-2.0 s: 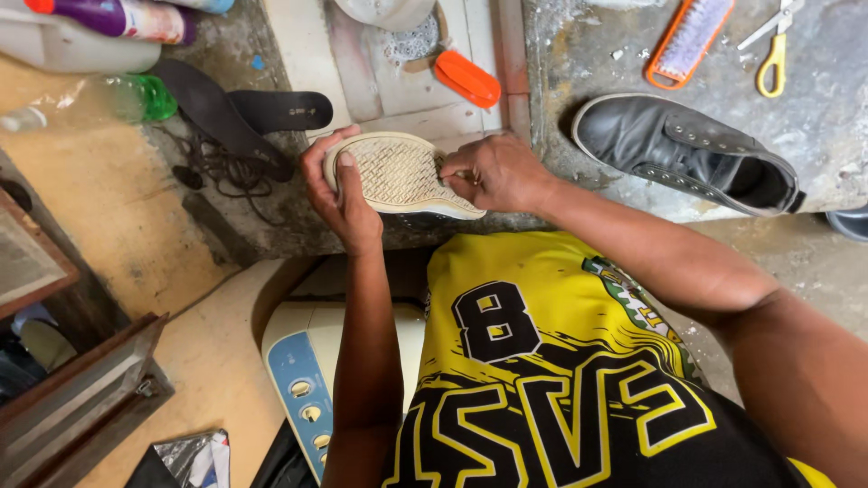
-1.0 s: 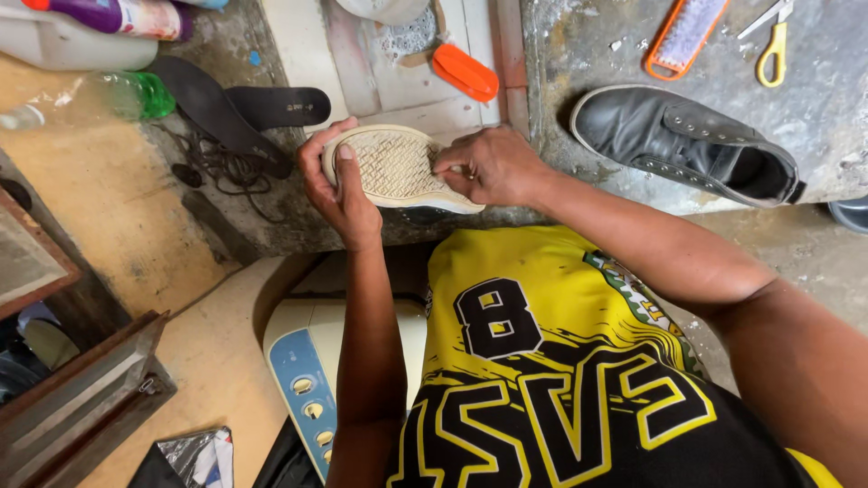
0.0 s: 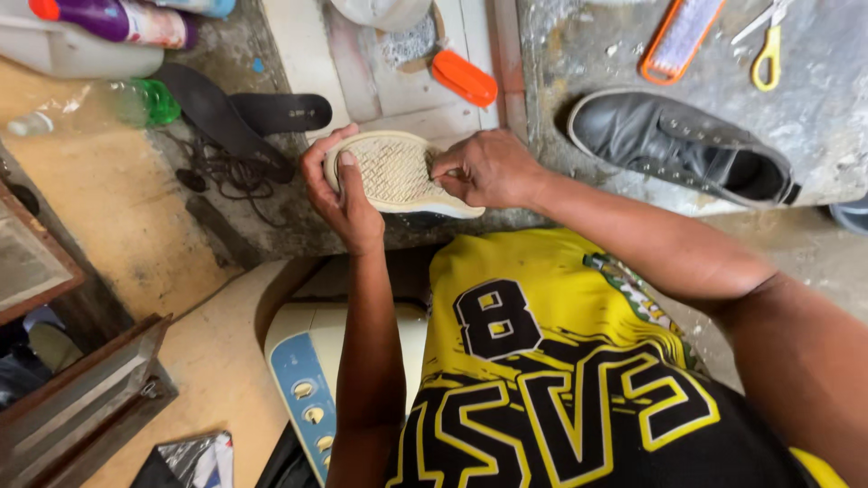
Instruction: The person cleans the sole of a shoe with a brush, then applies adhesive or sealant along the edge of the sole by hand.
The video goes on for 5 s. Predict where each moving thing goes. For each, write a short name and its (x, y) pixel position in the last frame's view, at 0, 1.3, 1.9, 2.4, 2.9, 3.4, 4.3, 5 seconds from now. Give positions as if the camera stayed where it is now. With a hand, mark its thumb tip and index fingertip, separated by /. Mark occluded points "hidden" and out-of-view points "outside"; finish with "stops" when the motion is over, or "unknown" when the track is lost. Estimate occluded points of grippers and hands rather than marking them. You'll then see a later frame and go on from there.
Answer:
sneaker with cream rubber sole: (401, 175) (400, 173) (398, 172) (396, 174) (392, 178) (380, 171) stops
small pick with white handle: (445, 171) (455, 158) (446, 163) (441, 165) (439, 158) (425, 162) (425, 170) hidden
left hand: (346, 155)/(337, 136) (337, 153)/(331, 137) (341, 154)/(332, 136) (340, 155)/(331, 138) (324, 162)/(318, 144) (316, 167)/(308, 143) (325, 168)/(317, 147) (330, 169)/(321, 146)
right hand: (447, 187)/(442, 182) (459, 168)/(450, 160) (444, 177)/(438, 170) (444, 179)/(445, 175) (438, 169)/(432, 159) (421, 173)/(414, 164) (425, 180)/(418, 171) (427, 179)/(418, 175)

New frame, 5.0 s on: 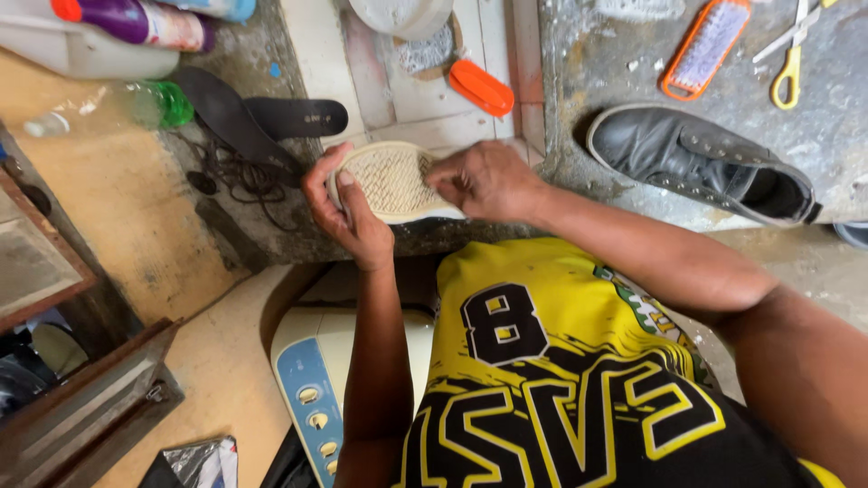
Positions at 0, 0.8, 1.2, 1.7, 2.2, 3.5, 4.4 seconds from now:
sneaker with cream rubber sole: (399, 183) (403, 187) (397, 190) (383, 196) (373, 201) stops
small pick with white handle: hidden hidden (432, 190) (442, 167) (427, 188) (423, 179) (422, 180)
left hand: (347, 176)/(340, 154) (346, 181)/(340, 160) (342, 179)/(335, 159) (318, 190)/(303, 172) (316, 191)/(305, 178) (320, 192)/(307, 176) (325, 192)/(311, 177)
right hand: (441, 189)/(432, 184) (442, 197)/(433, 195) (437, 195)/(427, 189) (438, 181)/(432, 170) (421, 199)/(416, 192) (423, 190)/(417, 187) (421, 189)/(415, 182)

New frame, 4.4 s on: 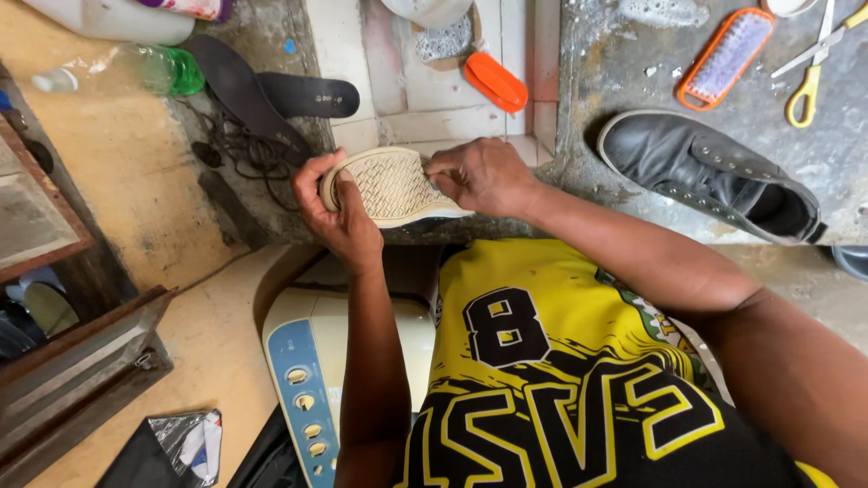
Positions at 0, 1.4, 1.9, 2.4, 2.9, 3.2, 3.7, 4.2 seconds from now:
sneaker with cream rubber sole: (395, 188) (395, 187) (380, 192) (387, 197) (401, 194) (412, 192) (404, 183) (374, 195)
small pick with white handle: (441, 172) (436, 163) (414, 177) (417, 184) (428, 170) (439, 165) (452, 142) (456, 175)
left hand: (343, 177)/(330, 161) (337, 177)/(326, 162) (309, 191)/(333, 160) (328, 183)/(349, 155) (338, 176)/(357, 149) (346, 178)/(366, 151) (313, 171)/(331, 155) (260, 194)/(277, 178)
right hand: (439, 181)/(434, 173) (439, 174)/(434, 167) (398, 187)/(391, 172) (401, 188)/(393, 176) (411, 181)/(402, 170) (425, 174)/(419, 166) (449, 159)/(444, 150) (447, 186)/(441, 175)

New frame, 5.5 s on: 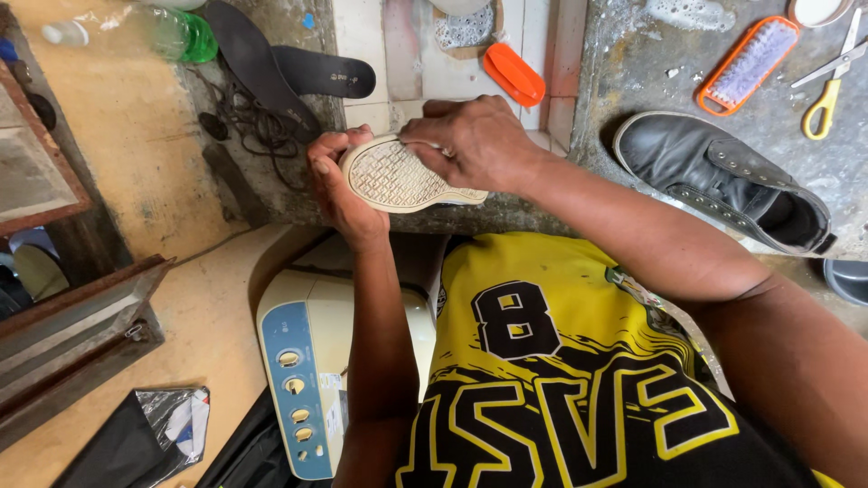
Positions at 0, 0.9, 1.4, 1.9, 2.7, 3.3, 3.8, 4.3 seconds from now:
sneaker with cream rubber sole: (404, 176) (423, 174) (422, 181) (419, 179) (414, 171) (442, 186) (435, 175) (429, 172)
small pick with white handle: (429, 146) (506, 170) (471, 193) (454, 210) (424, 210) (456, 149) (507, 157) (596, 150)
left hand: (316, 167)/(341, 141) (327, 164)/(338, 149) (343, 185)/(355, 163) (342, 207)/(370, 155) (365, 206)/(393, 141) (382, 201)/(406, 138) (331, 186)/(361, 142) (321, 181)/(351, 139)
right hand: (413, 151)/(405, 140) (507, 187)/(506, 180) (472, 205)/(472, 200) (449, 225)/(449, 216) (437, 219)/(433, 210) (451, 163)/(440, 153) (498, 165)/(490, 161) (583, 130)/(564, 138)

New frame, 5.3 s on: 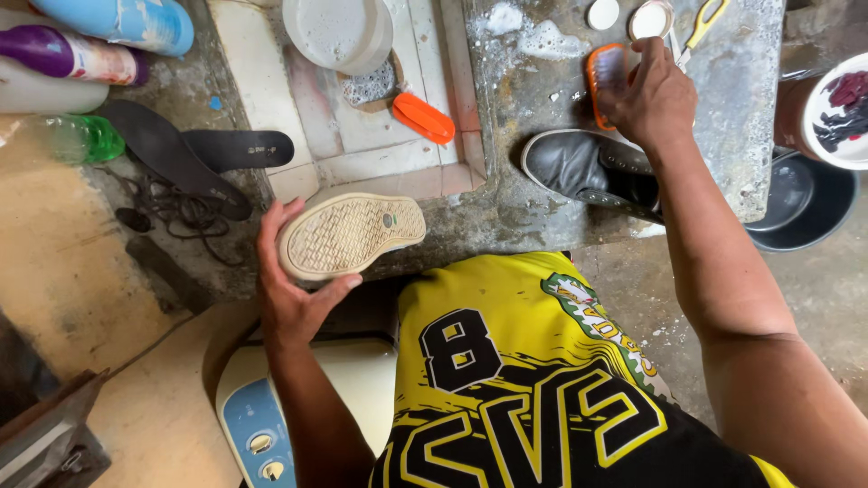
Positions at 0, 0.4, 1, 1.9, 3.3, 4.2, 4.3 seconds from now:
sneaker with cream rubber sole: (353, 233) (344, 244) (348, 243) (343, 246) (344, 245) (336, 245) (328, 232)
small pick with white handle: (625, 138) (624, 131) (622, 118) stops
orange brush with loop end and lavender-white bristles: (609, 81) (574, 61) (393, 113) (556, 99) stops
small orange scrub brush with handle: (423, 118) (423, 118) (417, 120) (407, 123) (383, 200) (389, 224) (358, 242)
left hand: (354, 276)/(280, 205) (354, 290)/(285, 221) (359, 292)/(291, 225) (353, 293)/(284, 230) (355, 282)/(278, 227) (358, 279)/(280, 239) (351, 278)/(278, 238)
right hand: (602, 96)/(639, 52) (564, 85)/(592, 60) (408, 127)/(427, 98) (405, 125)/(410, 113) (353, 228)/(344, 205) (367, 255)/(357, 238) (365, 264)/(353, 248)

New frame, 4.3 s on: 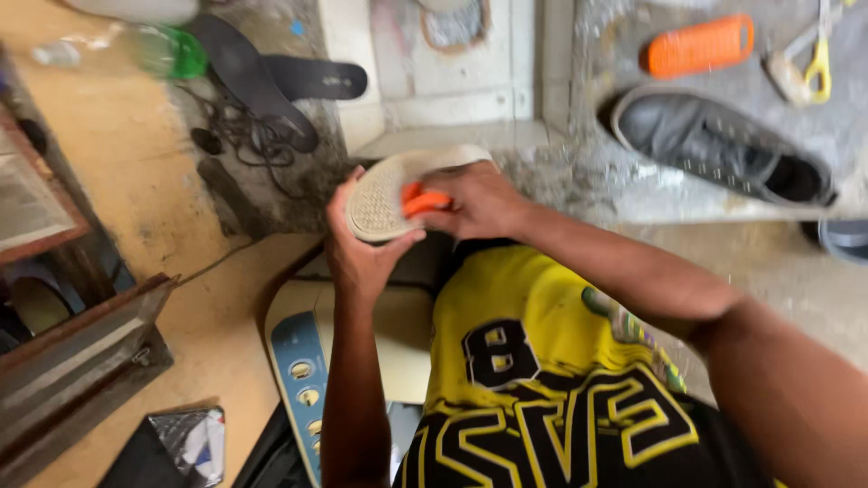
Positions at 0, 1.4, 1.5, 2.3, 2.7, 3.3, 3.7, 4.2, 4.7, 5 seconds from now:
sneaker with cream rubber sole: (401, 187) (442, 174) (416, 200) (428, 157) (438, 185) (441, 188) (424, 139) (424, 136) (432, 177) (425, 174)
small orange scrub brush with handle: (427, 201) (395, 214) (439, 164) (430, 197) (471, 153) (446, 151) (439, 181) (422, 174) (494, 169) (473, 186)
left hand: (418, 237)/(352, 186) (440, 234)/(373, 177) (441, 234)/(375, 174) (439, 220)/(393, 144) (451, 219)/(398, 136) (460, 213)/(404, 135) (460, 209)/(404, 132) (451, 202)/(398, 126) (441, 220)/(388, 142) (431, 220)/(378, 149)
right hand: (434, 225)/(424, 207) (398, 215)/(396, 191) (405, 198)/(406, 176) (425, 206)/(425, 184) (434, 170)/(436, 157) (426, 182)/(425, 160) (428, 188)/(431, 166) (418, 189)/(419, 170) (454, 183)/(457, 168) (444, 204)/(442, 183)

